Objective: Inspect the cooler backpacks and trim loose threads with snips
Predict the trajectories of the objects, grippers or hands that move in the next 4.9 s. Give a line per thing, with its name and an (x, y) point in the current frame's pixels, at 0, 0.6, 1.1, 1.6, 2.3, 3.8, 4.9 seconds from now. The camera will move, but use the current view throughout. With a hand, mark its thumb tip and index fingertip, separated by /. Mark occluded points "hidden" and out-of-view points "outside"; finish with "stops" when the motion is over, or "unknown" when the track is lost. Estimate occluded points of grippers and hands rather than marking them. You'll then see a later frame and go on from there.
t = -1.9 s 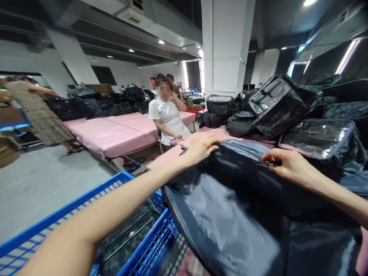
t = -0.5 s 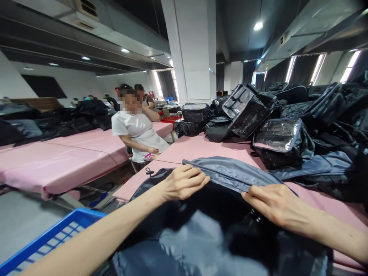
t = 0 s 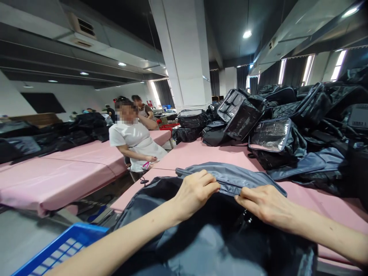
black camouflage cooler backpack: (216, 228) (214, 228) (215, 228) (213, 230) (212, 230) (208, 233) (211, 236)
small black thread snips: (247, 217) (250, 219) (251, 185) (249, 189) (230, 188) (229, 177) hidden
left hand: (219, 187)/(220, 188) (228, 192)/(225, 197) (222, 190)/(225, 193) (222, 192)/(225, 195) (211, 191)/(215, 195) (200, 174)/(196, 181) (137, 196)/(138, 189)
right hand: (243, 202)/(238, 203) (249, 201)/(241, 203) (251, 188)/(249, 183) (246, 191)/(246, 189) (233, 187)/(233, 188) (234, 179)/(233, 177) unknown

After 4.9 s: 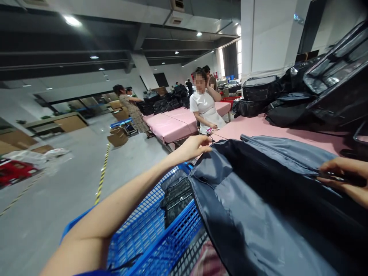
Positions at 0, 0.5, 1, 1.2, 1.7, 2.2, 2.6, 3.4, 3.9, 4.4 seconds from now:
black camouflage cooler backpack: (276, 215) (296, 222) (288, 182) (283, 189) (278, 186) (265, 178) (261, 187) (273, 194) (314, 193) (311, 192)
left hand: (214, 149)/(215, 145) (323, 165)/(318, 166) (261, 123)/(256, 127) (266, 131)/(258, 135) (331, 275)/(347, 253) outside outside (247, 182)/(249, 186) (289, 147)/(285, 152) (283, 150)/(282, 154)

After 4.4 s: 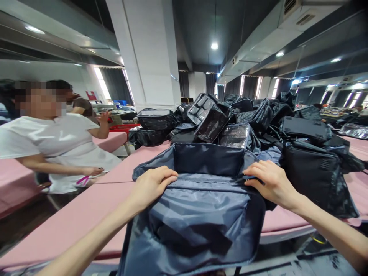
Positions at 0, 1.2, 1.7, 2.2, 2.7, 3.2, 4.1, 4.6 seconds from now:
small black thread snips: (244, 178) (242, 180) (220, 177) (222, 175) (211, 180) (206, 186) (199, 188) (216, 196)
left hand: (175, 175)/(178, 178) (174, 178)/(176, 180) (173, 177)/(176, 180) (145, 174)/(147, 176) (179, 181)/(180, 186) (178, 181)/(179, 186) (178, 183)/(179, 188) (180, 206)/(181, 207)
right hand: (246, 178)/(246, 175) (245, 179)/(245, 178) (225, 175)/(225, 174) (224, 175)/(224, 173) (218, 179)/(216, 178) (212, 183)/(212, 183) (205, 189)/(206, 187) (218, 196)/(216, 193)

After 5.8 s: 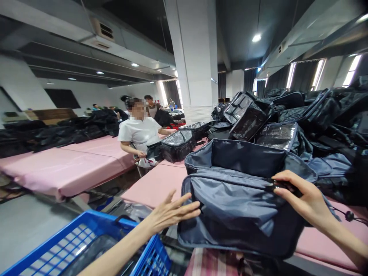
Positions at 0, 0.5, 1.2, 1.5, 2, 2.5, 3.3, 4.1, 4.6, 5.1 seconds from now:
black camouflage cooler backpack: (247, 195) (248, 187) (243, 188) (237, 190) (245, 193) (241, 186) (236, 191) (234, 187) (231, 188) (233, 197)
small black thread snips: (277, 185) (338, 140) (220, 122) (197, 183) (215, 243) (233, 247) hidden (326, 240) (301, 210) (300, 167)
left hand: (181, 207)/(195, 209) (210, 138)/(209, 140) (205, 142)/(209, 148) (202, 141)/(205, 146) (201, 141)/(203, 144) (202, 138)/(200, 133) (256, 194)/(266, 193) (200, 181)/(212, 183) (197, 198)/(214, 194) (204, 161)/(199, 173)
right hand: (276, 189)/(274, 181) (310, 145)/(306, 136) (215, 125)/(217, 129) (200, 179)/(192, 181) (229, 216)/(222, 220) (233, 243)/(219, 240) (272, 265)/(258, 261) (300, 220)/(282, 206) (300, 202)/(277, 191) (287, 167)/(292, 178)

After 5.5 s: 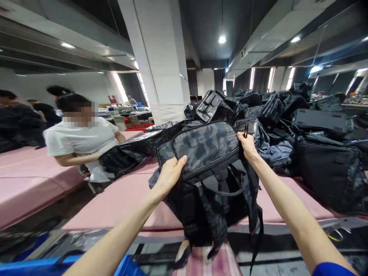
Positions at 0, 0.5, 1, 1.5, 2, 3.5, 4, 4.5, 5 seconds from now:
black camouflage cooler backpack: (207, 182) (215, 182) (211, 184) (215, 182) (218, 182) (220, 182) (214, 185) (214, 185) (212, 182)
small black thread snips: (246, 131) (254, 157) (267, 158) (271, 167) (264, 171) hidden (239, 168) (239, 166) (244, 170)
left hand: (187, 156)/(183, 167) (196, 142)/(191, 150) unknown
right hand: (239, 131)/(239, 137) (256, 154)/(255, 155) (264, 157)/(265, 152) (267, 167)/(270, 162) (261, 169)/(260, 167) unknown

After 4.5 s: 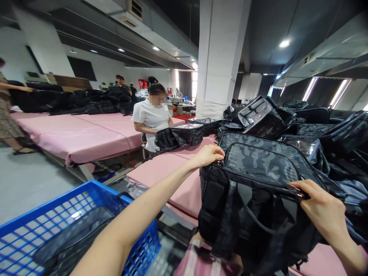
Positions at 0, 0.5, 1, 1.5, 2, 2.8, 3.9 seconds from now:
black camouflage cooler backpack: (262, 201) (262, 197) (273, 203) (271, 201) (275, 206) (261, 202) (268, 208)
small black thread snips: (299, 192) (313, 202) (271, 211) (263, 213) (267, 207) (328, 252) (312, 252)
left hand: (222, 157)/(224, 158) (251, 219)/(244, 215) (264, 226)/(259, 213) (263, 227)/(258, 216) (257, 221)/(247, 218) (282, 246)/(285, 242) (304, 252)/(289, 244)
right hand: (302, 192)/(291, 185) (299, 195)/(294, 192) (275, 212)/(274, 206) (271, 213)/(271, 210) (279, 211)/(276, 208) (318, 249)/(317, 241) (317, 263)/(319, 252)

